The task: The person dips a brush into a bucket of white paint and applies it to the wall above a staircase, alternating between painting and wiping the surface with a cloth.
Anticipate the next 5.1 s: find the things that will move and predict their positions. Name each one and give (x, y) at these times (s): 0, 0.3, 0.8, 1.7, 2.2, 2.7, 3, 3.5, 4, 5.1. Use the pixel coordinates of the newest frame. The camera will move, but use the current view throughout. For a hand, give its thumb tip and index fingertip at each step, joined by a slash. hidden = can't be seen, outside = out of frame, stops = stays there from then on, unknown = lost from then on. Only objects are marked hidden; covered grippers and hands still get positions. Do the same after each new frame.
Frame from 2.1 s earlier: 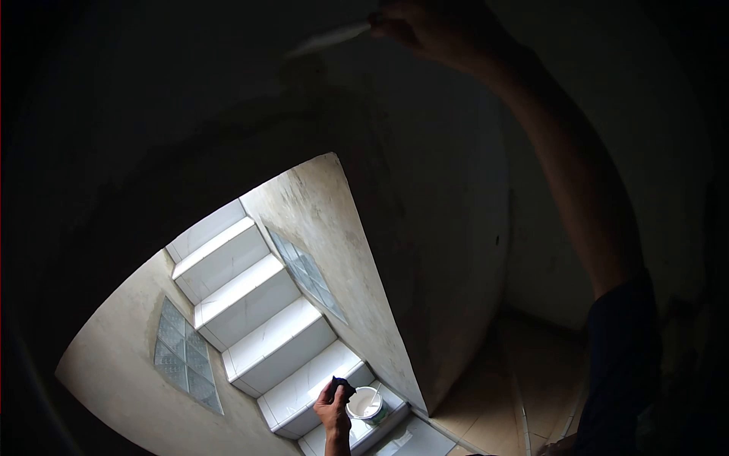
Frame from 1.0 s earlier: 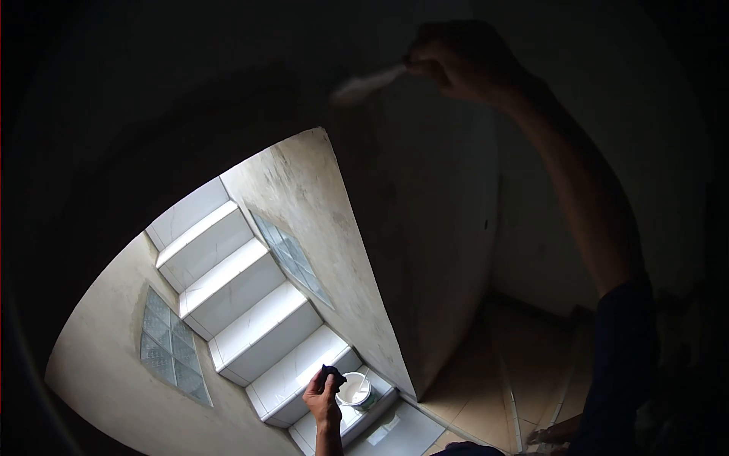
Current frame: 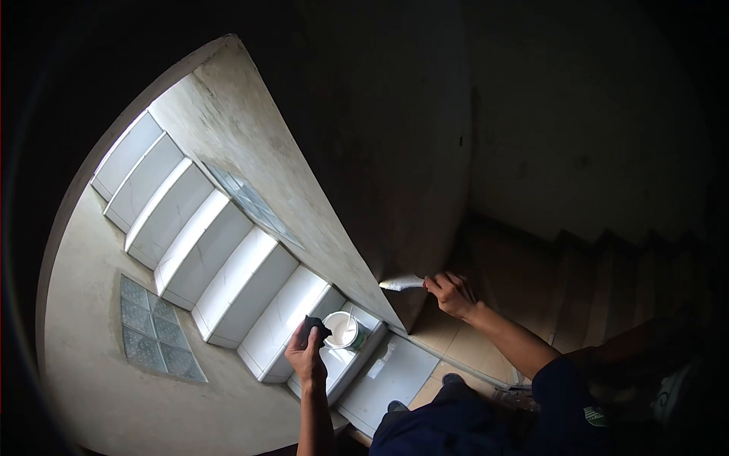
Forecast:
wide white paintbrush: (404, 283) (379, 192) (369, 195) (401, 294) (396, 241) (406, 304) (398, 249) (424, 292) (406, 169) (441, 209)
small dark cloth: (316, 331) (312, 327) (316, 320) (324, 335) (331, 330) (324, 340) (331, 326) (331, 335) (342, 325) (347, 340)
left hand: (315, 329)/(307, 319) (313, 325)/(306, 314) (314, 319)/(308, 309) (324, 331)/(318, 323) (333, 328)/(327, 321) (325, 338)/(319, 331) (331, 324)/(325, 316) (331, 331)/(325, 324) (342, 323)/(336, 315) (347, 336)/(340, 331)
right hand: (429, 285)/(427, 278) (419, 178)/(406, 173) (414, 228)/(398, 206) (408, 292)/(411, 302) (421, 258)/(419, 270) (417, 309)/(417, 317) (426, 268)/(419, 277) (433, 299)/(432, 305) (440, 200)/(435, 213) (460, 226)/(458, 234)

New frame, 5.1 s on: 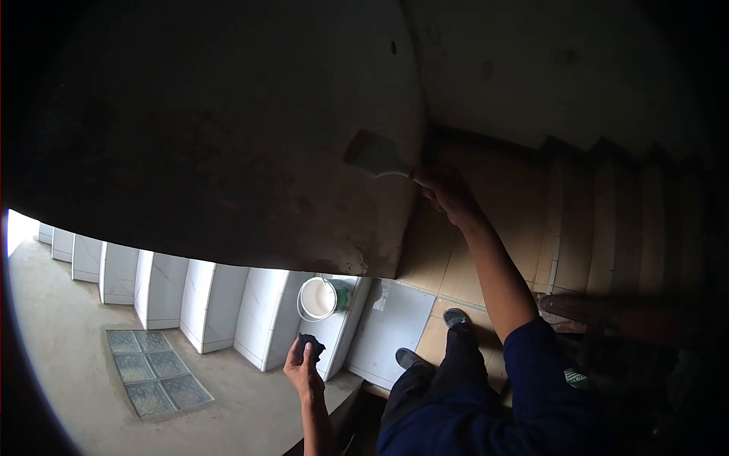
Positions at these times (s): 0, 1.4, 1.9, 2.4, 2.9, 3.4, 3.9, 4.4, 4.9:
wide white paintbrush: (379, 158) (372, 216) hidden (239, 153) hidden hidden hidden (267, 265) hidden
small dark cloth: (310, 347) (291, 337) (286, 334) (284, 333) (261, 331) (252, 328) (249, 333) (255, 330) (244, 338)
left hand: (308, 344)/(301, 336) (290, 335)/(283, 325) (284, 332)/(276, 322) (283, 334)/(276, 325) (259, 332)/(251, 320) (250, 331)/(242, 318) (248, 333)/(239, 320) (254, 331)/(246, 317) (243, 340)/(233, 325)
right hand: (413, 177)/(413, 188) (397, 226)/(402, 235) unknown

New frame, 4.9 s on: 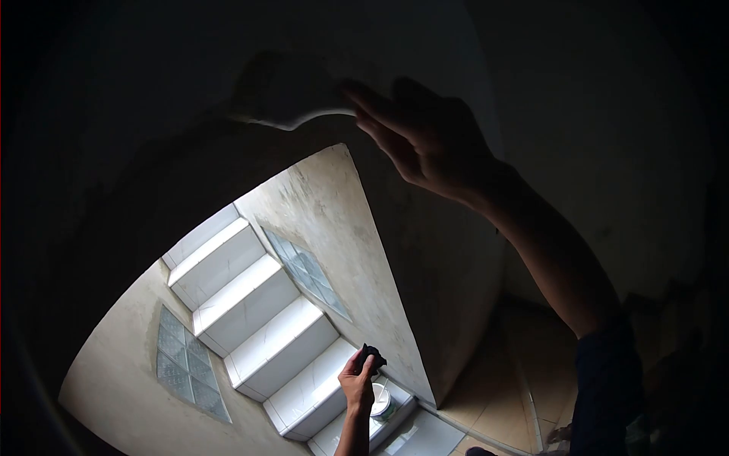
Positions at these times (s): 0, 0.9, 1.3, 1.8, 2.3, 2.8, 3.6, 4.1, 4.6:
wide white paintbrush: (294, 96) (259, 130) (275, 127) (314, 93) (340, 132) (291, 95) (365, 157) (435, 332) (403, 233)
small dark cloth: (370, 358) (346, 372) (321, 338) (308, 326) (311, 337) (324, 337) (323, 335) (364, 279) (360, 307)
left hand: (372, 357)/(365, 348) (346, 371)/(339, 362) (321, 342)/(310, 329) (304, 328)/(293, 315) (311, 339)/(299, 326) (323, 339)/(312, 326) (324, 333)/(315, 322) (366, 279)/(355, 263) (360, 306)/(352, 296)
right hand: (374, 136)/(353, 102) (311, 117)/(307, 116) (339, 112)/(316, 100) (354, 121)/(347, 111) (400, 143)/(381, 127) (324, 134)/(316, 123) (403, 195)/(397, 171) (458, 329)/(458, 330) (431, 263)/(427, 244)

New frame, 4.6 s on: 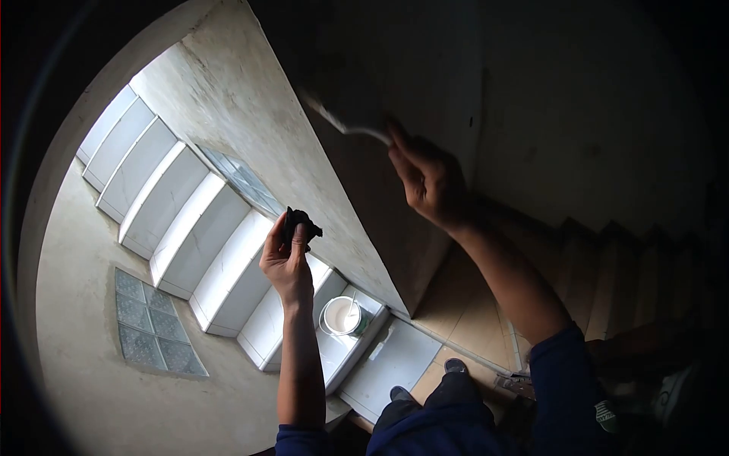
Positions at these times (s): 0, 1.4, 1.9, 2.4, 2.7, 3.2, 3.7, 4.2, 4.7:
wide white paintbrush: (351, 114) (437, 345) (347, 320) (338, 320) (337, 318) (334, 317) (380, 330) (410, 275) (418, 286)
small dark cloth: (301, 227) (339, 313) (365, 362) (368, 382) (365, 383) (366, 381) (357, 369) (374, 357) (379, 364)
left hand: (300, 226)/(289, 212) (338, 315)/(334, 312) (361, 362)/(362, 358) (365, 383)/(366, 378) (362, 382)/(363, 378) (366, 382)/(364, 377) (355, 369)/(354, 363) (372, 358)/(371, 350) (377, 364)/(377, 357)
right hand: (397, 158)/(390, 129) (442, 353)/(446, 351) (360, 323)/(360, 319) (341, 317)/(344, 316) (344, 314)/(348, 318) (348, 316)/(347, 322) (398, 333)/(397, 343) (426, 284)/(421, 293) (430, 292)/(431, 303)

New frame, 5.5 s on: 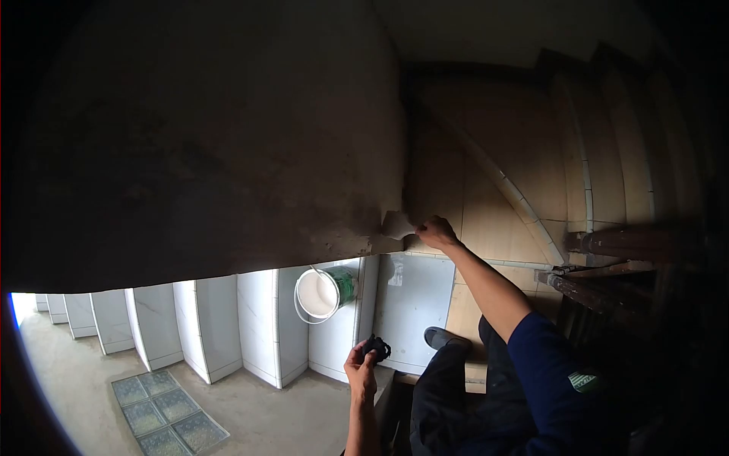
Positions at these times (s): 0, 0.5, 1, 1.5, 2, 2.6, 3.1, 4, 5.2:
wide white paintbrush: (396, 225) (277, 212) (282, 168) (229, 166) (472, 222) (484, 242) (480, 240) (483, 234) (428, 207)
small dark cloth: (376, 349) (372, 345) (354, 360) (346, 351) (425, 282) (418, 236) (415, 234) (408, 229) (389, 362)
left hand: (373, 351)/(369, 341) (370, 347)/(364, 335) (350, 366)/(343, 352) (342, 357)/(334, 343) (426, 286)/(420, 279) (429, 245)/(425, 235) (429, 238)/(423, 228) (415, 240)/(411, 233) (384, 350)/(398, 344)
right hand: (411, 229)/(419, 233) (348, 218)/(350, 233) (320, 144)/(336, 151) (299, 173)/(299, 190) (489, 240)/(484, 248) (499, 256)/(494, 264) (495, 253)/(491, 260) (496, 249)/(492, 257) (489, 227)/(481, 232)

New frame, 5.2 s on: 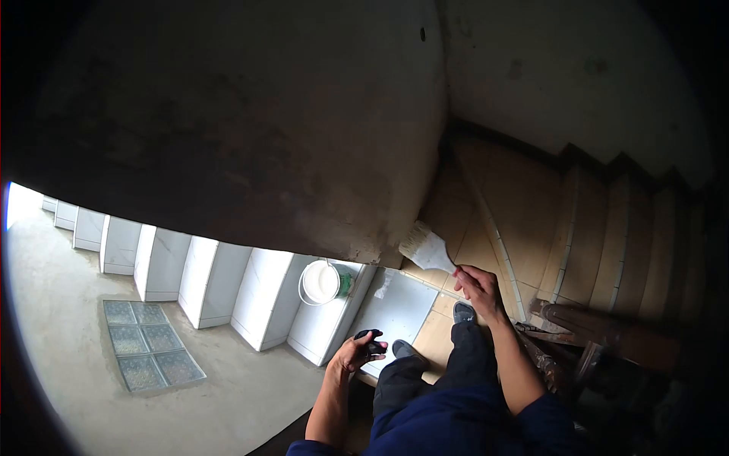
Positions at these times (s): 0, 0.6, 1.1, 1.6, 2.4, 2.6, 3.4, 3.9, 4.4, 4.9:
wide white paintbrush: (429, 251) (301, 221) (384, 267) (268, 246) (319, 264) (318, 284) (328, 242) (386, 252) hidden (214, 203)
small dark cloth: (370, 343) (338, 356) (329, 369) (323, 362) (330, 367) (328, 375) (324, 371) (327, 366) (323, 353) (323, 356)
left hand: (370, 333)/(379, 333) (328, 345)/(344, 346) (320, 362)/(330, 355) (315, 354)/(325, 348) (321, 361)/(331, 355) (320, 364)/(331, 358) (317, 364)/(326, 359) (321, 359)/(332, 352) (314, 347)/(325, 338) (315, 348)/(324, 342)
right hand: (460, 273)/(455, 275) (363, 260)/(360, 272) (399, 277)/(401, 282) (331, 285)/(329, 291) (324, 320)/(330, 291) (322, 337)/(330, 310) (351, 302)/(348, 278) (403, 256)/(402, 264) unknown

